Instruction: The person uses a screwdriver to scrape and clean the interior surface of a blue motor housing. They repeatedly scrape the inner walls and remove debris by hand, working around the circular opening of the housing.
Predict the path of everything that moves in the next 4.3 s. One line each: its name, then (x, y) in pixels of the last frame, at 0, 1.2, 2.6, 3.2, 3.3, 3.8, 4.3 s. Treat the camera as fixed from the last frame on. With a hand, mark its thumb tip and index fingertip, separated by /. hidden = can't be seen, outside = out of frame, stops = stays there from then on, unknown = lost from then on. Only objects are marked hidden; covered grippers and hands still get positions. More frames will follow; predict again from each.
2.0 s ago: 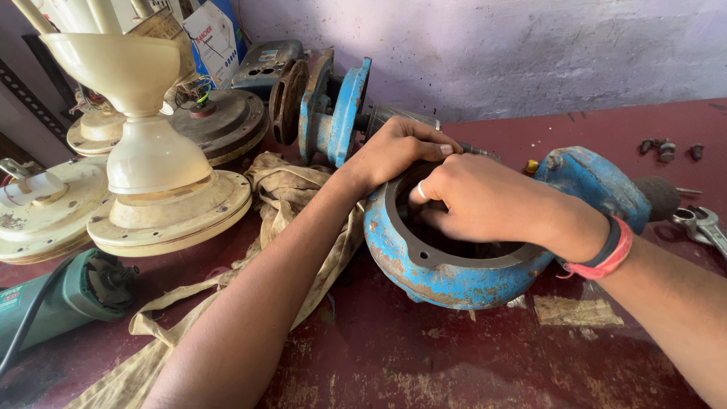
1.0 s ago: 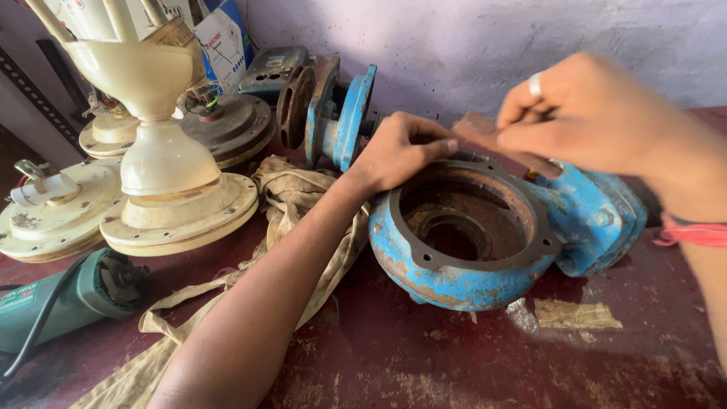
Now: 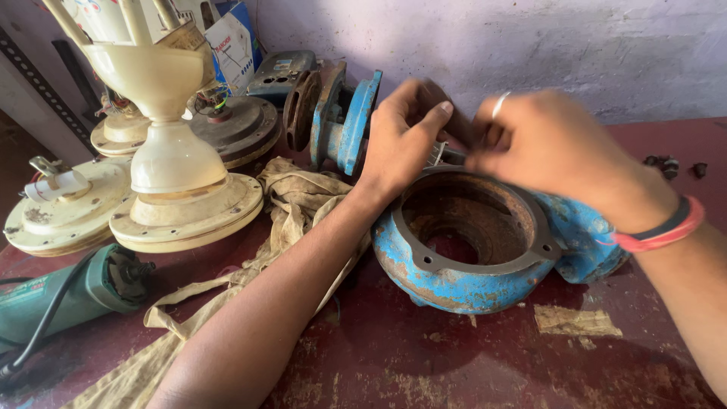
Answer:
left hand: (442, 104)/(441, 108) (453, 115)/(463, 120) (462, 127)/(465, 130) (462, 133)/(468, 133) stops
right hand: (473, 172)/(485, 147) (475, 206)/(475, 204) (442, 225)/(438, 223) (453, 224)/(448, 219) (455, 220)/(446, 215) (458, 214)/(452, 213) (475, 215)/(481, 209)

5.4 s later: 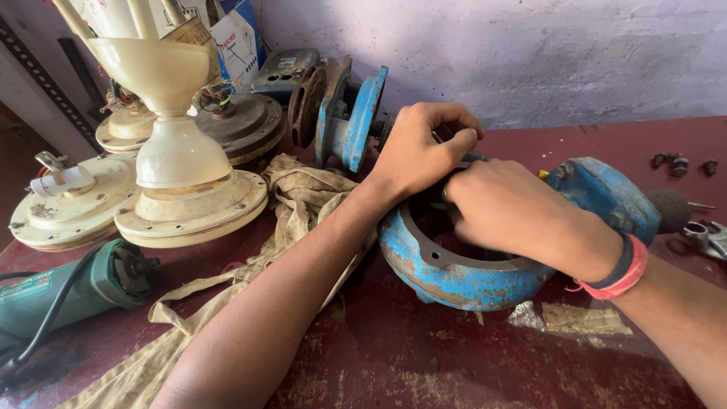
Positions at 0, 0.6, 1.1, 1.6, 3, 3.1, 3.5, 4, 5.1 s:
yellow-handled screwdriver with black tape: (543, 175) (543, 175) (543, 175) (543, 175) (543, 175) (543, 175) (564, 142) (615, 61) (521, 163)
folded brown sandpaper: hidden hidden hidden (503, 203) (472, 120) (475, 126) (474, 121) (437, 116) (432, 116)
left hand: (467, 133)/(476, 131) (464, 138)/(473, 135) (461, 216)/(461, 206) (483, 246)/(489, 216) (460, 137)/(444, 141) (458, 143)/(445, 143) (451, 142)/(447, 135) (433, 134)/(425, 116) (439, 117)/(419, 118)
right hand: (469, 219)/(475, 209) (471, 217)/(480, 211) (518, 118)/(533, 114) (509, 159)/(504, 167) (551, 160)/(544, 161) (547, 170)/(538, 177) (557, 159)/(560, 157) outside (499, 191)/(475, 183)

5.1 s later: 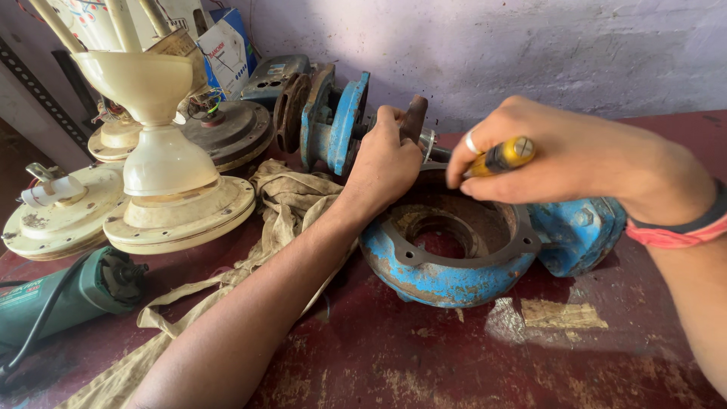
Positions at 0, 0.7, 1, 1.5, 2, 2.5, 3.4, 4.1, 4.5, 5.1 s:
yellow-handled screwdriver with black tape: (483, 166) (468, 175) (484, 165) (496, 154) (493, 160) (514, 146) (527, 125) (472, 104) (484, 120) (517, 134)
folded brown sandpaper: (412, 120) (417, 122) (417, 122) (418, 122) (420, 123) (421, 123) (429, 128) (435, 132) (437, 134) (426, 135)
left hand: (418, 121)/(400, 122) (425, 112)/(405, 121) (423, 117)/(405, 120) (416, 130)/(405, 120) (413, 137)/(405, 122) (411, 140)/(408, 120) (417, 143)/(417, 126) (419, 144)/(423, 132) (423, 143)/(431, 142) (421, 140)/(425, 143)
right hand: (472, 193)/(450, 186) (462, 204)/(434, 195) (472, 195)/(451, 184) (469, 189)/(448, 183) (472, 196)/(452, 195) (484, 189)/(468, 187) (490, 167)/(475, 167) (457, 166)/(454, 155) (465, 186)/(463, 176) (463, 190)/(461, 177)

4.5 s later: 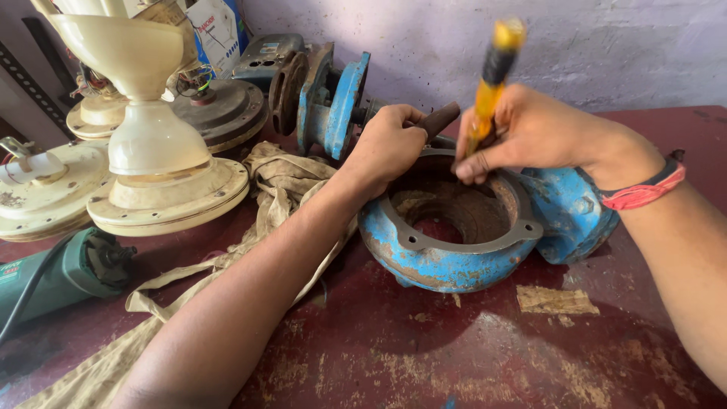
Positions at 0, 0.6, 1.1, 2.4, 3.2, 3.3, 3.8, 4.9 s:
yellow-handled screwdriver with black tape: (485, 108) (517, 123) (527, 126) (529, 124) (531, 132) (524, 132) (526, 121) (532, 131)

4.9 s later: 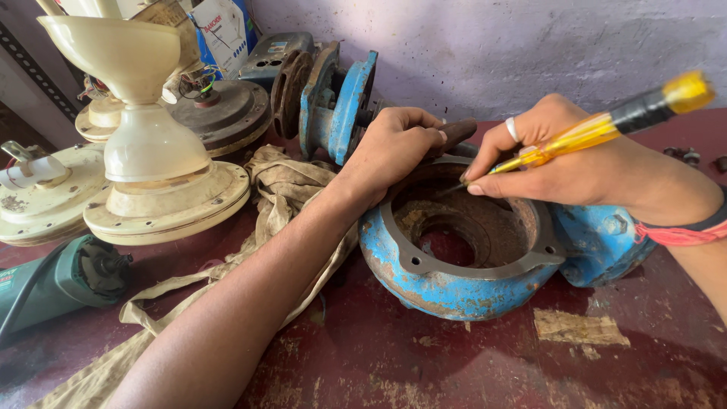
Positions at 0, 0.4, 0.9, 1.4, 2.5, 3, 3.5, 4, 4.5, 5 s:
yellow-handled screwdriver with black tape: (568, 141) (558, 153) (573, 140) (561, 125) (455, 149) (457, 146) (473, 139) (463, 139) (453, 149) (479, 134)
right hand: (481, 190)/(474, 182) (475, 202)/(474, 193) (478, 186)/(474, 177) (473, 187)/(486, 181) (440, 193)/(440, 180) (453, 179)/(439, 174) (453, 170)/(439, 173) (451, 177)/(439, 189) (456, 184)/(439, 187) (461, 167)/(443, 166)

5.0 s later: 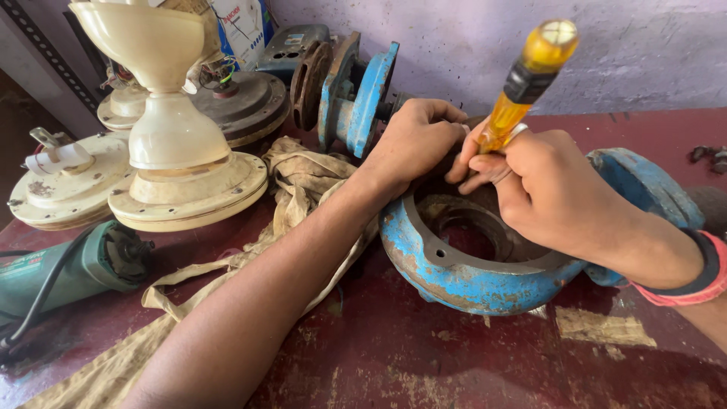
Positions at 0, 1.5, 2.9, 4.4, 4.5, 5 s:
yellow-handled screwdriver with black tape: (503, 122) (473, 141) (588, 129) (564, 165) (573, 161) (559, 158)
right hand: (483, 155)/(464, 154) (460, 176)/(448, 178) (518, 170)/(535, 164) (499, 188)/(495, 175) (506, 190)/(503, 182) (498, 187)/(492, 176)

